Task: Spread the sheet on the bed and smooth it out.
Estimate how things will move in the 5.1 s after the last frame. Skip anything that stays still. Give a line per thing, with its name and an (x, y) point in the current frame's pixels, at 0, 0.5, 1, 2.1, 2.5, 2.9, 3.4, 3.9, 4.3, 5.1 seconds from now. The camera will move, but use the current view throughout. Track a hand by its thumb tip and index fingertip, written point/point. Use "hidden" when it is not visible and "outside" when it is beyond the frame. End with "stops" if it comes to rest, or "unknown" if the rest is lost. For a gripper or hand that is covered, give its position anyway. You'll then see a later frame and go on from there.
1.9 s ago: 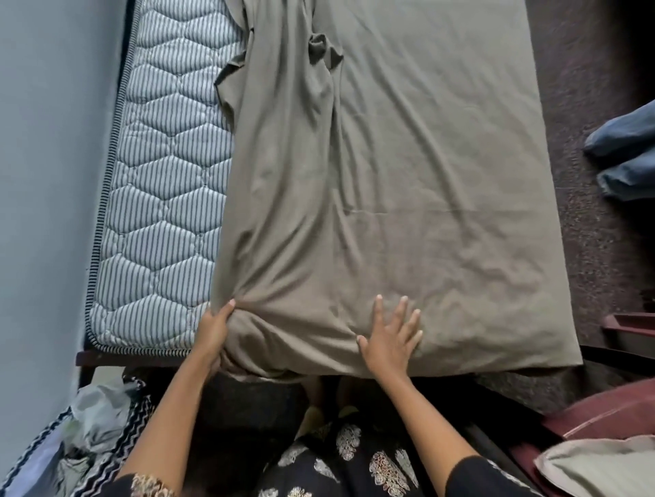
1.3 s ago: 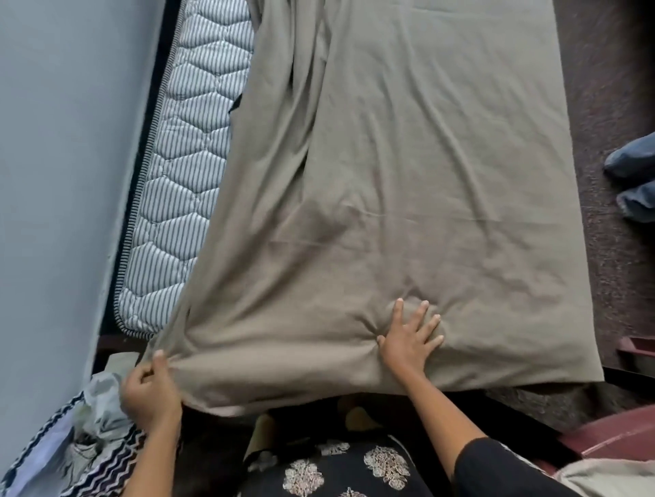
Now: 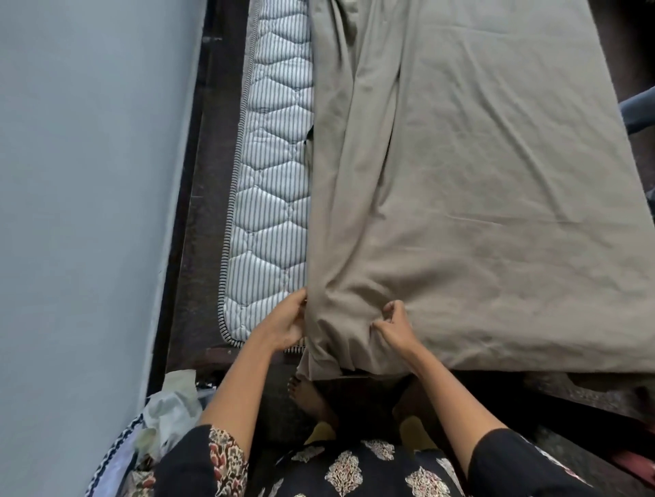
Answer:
beige bed sheet: (466, 169) (425, 175) (424, 165) (369, 168) (360, 169) (386, 147) (384, 149) (389, 152) (395, 160) (405, 169)
left hand: (321, 292)/(334, 295) (172, 362)/(173, 385) (246, 298)/(217, 291) (101, 306)/(116, 324) (142, 325)/(136, 318) (226, 310)/(208, 309) (209, 326)/(198, 319) (213, 329)/(198, 328) (255, 318)/(245, 326) (303, 367)/(339, 321)
right hand: (369, 325)/(381, 314) (367, 322)/(381, 313) (335, 316)/(333, 315) (278, 311)/(300, 297) (282, 310)/(301, 298) (281, 309)/(299, 297) (316, 354)/(320, 360) (333, 384)/(329, 382) (352, 399)/(357, 399) (448, 394)/(451, 388)

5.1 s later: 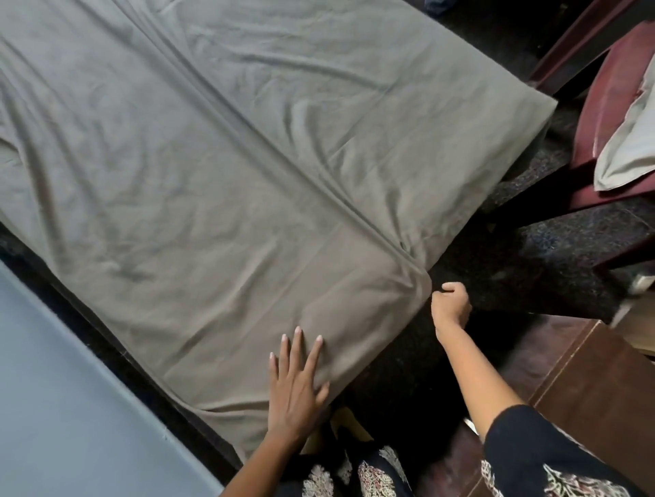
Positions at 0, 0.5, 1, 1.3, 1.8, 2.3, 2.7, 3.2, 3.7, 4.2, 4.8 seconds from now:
beige bed sheet: (241, 174) (253, 154) (295, 120) (299, 106) (295, 104) (297, 95) (298, 99) (274, 133) (229, 167) (217, 193) (223, 182)
left hand: (329, 398)/(318, 337) (368, 321)/(367, 275) (430, 236)/(409, 209) (446, 211)/(431, 184) (452, 210)/(432, 182) (456, 227)/(437, 189) (446, 261)/(442, 215) (382, 283)/(366, 261) (254, 400)/(230, 386) (255, 452)/(254, 462) (208, 433)/(222, 433)
right hand: (439, 295)/(437, 287) (454, 242)/(447, 258) (490, 184)/(485, 193) (547, 154)/(542, 158) (582, 103)/(571, 112) (554, 114)/(550, 122) (517, 176)/(510, 187) (414, 288)/(413, 300) (279, 385)/(277, 377) (260, 399)/(265, 394) (247, 400)/(246, 399)

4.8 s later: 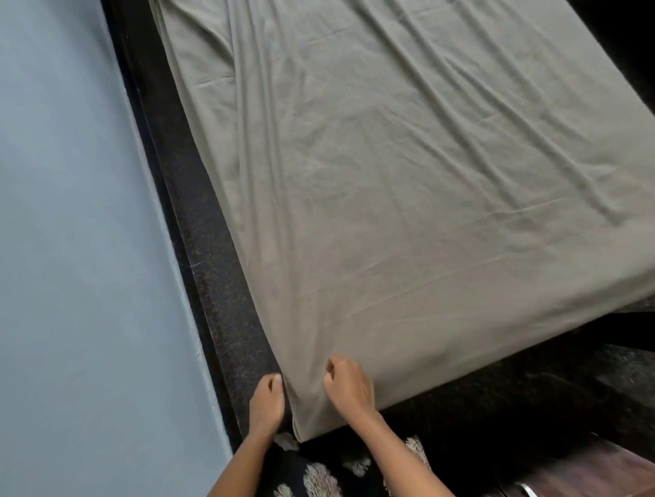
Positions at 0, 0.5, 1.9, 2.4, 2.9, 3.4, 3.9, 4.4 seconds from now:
beige bed sheet: (394, 169) (366, 148) (312, 55) (315, 42) (296, 15) outside outside outside
left hand: (277, 377)/(287, 384) (248, 263)/(256, 275) (162, 138)/(170, 143) (170, 93)/(174, 104) (160, 38)/(163, 48) (157, 35)/(151, 34) outside outside
right hand: (332, 368)/(328, 366) (278, 267)/(282, 256) (238, 141)/(237, 148) (228, 129)/(228, 130) (227, 109)/(225, 110) (189, 121)/(195, 127) (154, 46)/(152, 53) (175, 16)/(171, 15)

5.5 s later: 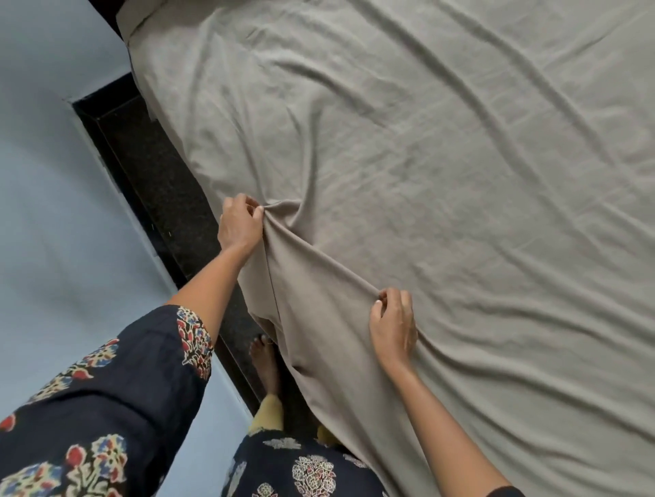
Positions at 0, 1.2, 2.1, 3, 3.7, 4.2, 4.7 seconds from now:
beige bed sheet: (450, 225) (367, 106) (344, 55) (380, 76) (423, 142) (411, 167) (402, 170)
left hand: (257, 204)/(254, 206) (168, 99)/(169, 107) (165, 46)/(132, 21) (131, 16)/(115, 39) (279, 77)/(279, 43) (250, 101)/(257, 85) (170, 77)/(174, 111)
right hand: (382, 301)/(382, 300) (309, 154)/(315, 155) (282, 152)/(306, 145) (194, 100)/(212, 68) (248, 228)/(260, 218) (265, 269)/(257, 271) (251, 285)/(247, 281)

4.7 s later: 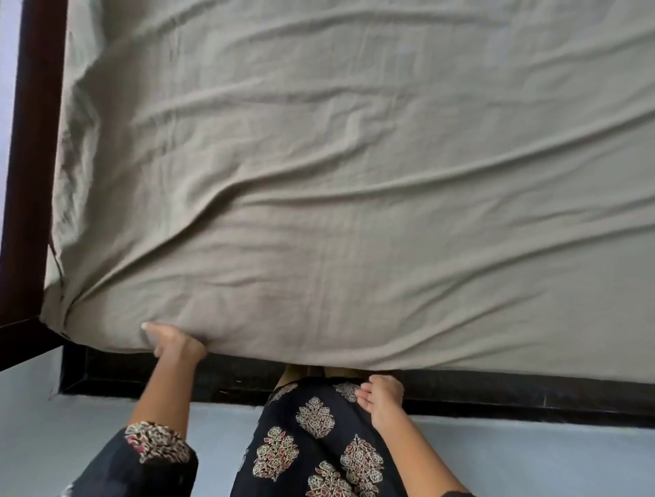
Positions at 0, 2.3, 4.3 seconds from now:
beige bed sheet: (368, 184) (290, 151) (163, 183)
left hand: (143, 322)/(166, 331) (80, 140)/(86, 147) (102, 335)/(106, 331)
right hand: (374, 378)/(368, 378) (150, 231)/(151, 200) (58, 308)/(86, 299)

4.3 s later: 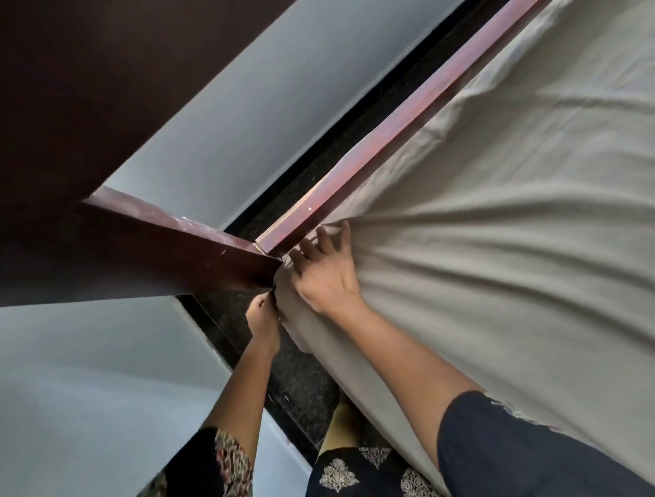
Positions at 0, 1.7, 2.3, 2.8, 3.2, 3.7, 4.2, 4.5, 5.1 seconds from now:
beige bed sheet: (512, 246) (515, 236) (568, 269) (589, 282) (596, 300) (622, 294) stops
left hand: (276, 297)/(283, 297) (282, 288)/(298, 290) (392, 254)/(369, 217) (400, 232)/(378, 197) (456, 342)/(459, 299) (476, 432)/(470, 405) (200, 382)/(219, 383) (108, 290)/(134, 279) (194, 91)/(214, 115)
right hand: (295, 264)/(304, 266) (302, 220)/(309, 191) (433, 303)/(458, 271) (442, 298)/(463, 263) (467, 385)/(489, 353) (498, 432)/(478, 408) (203, 385)/(212, 380) (73, 293)/(110, 269) (145, 107)/(181, 133)

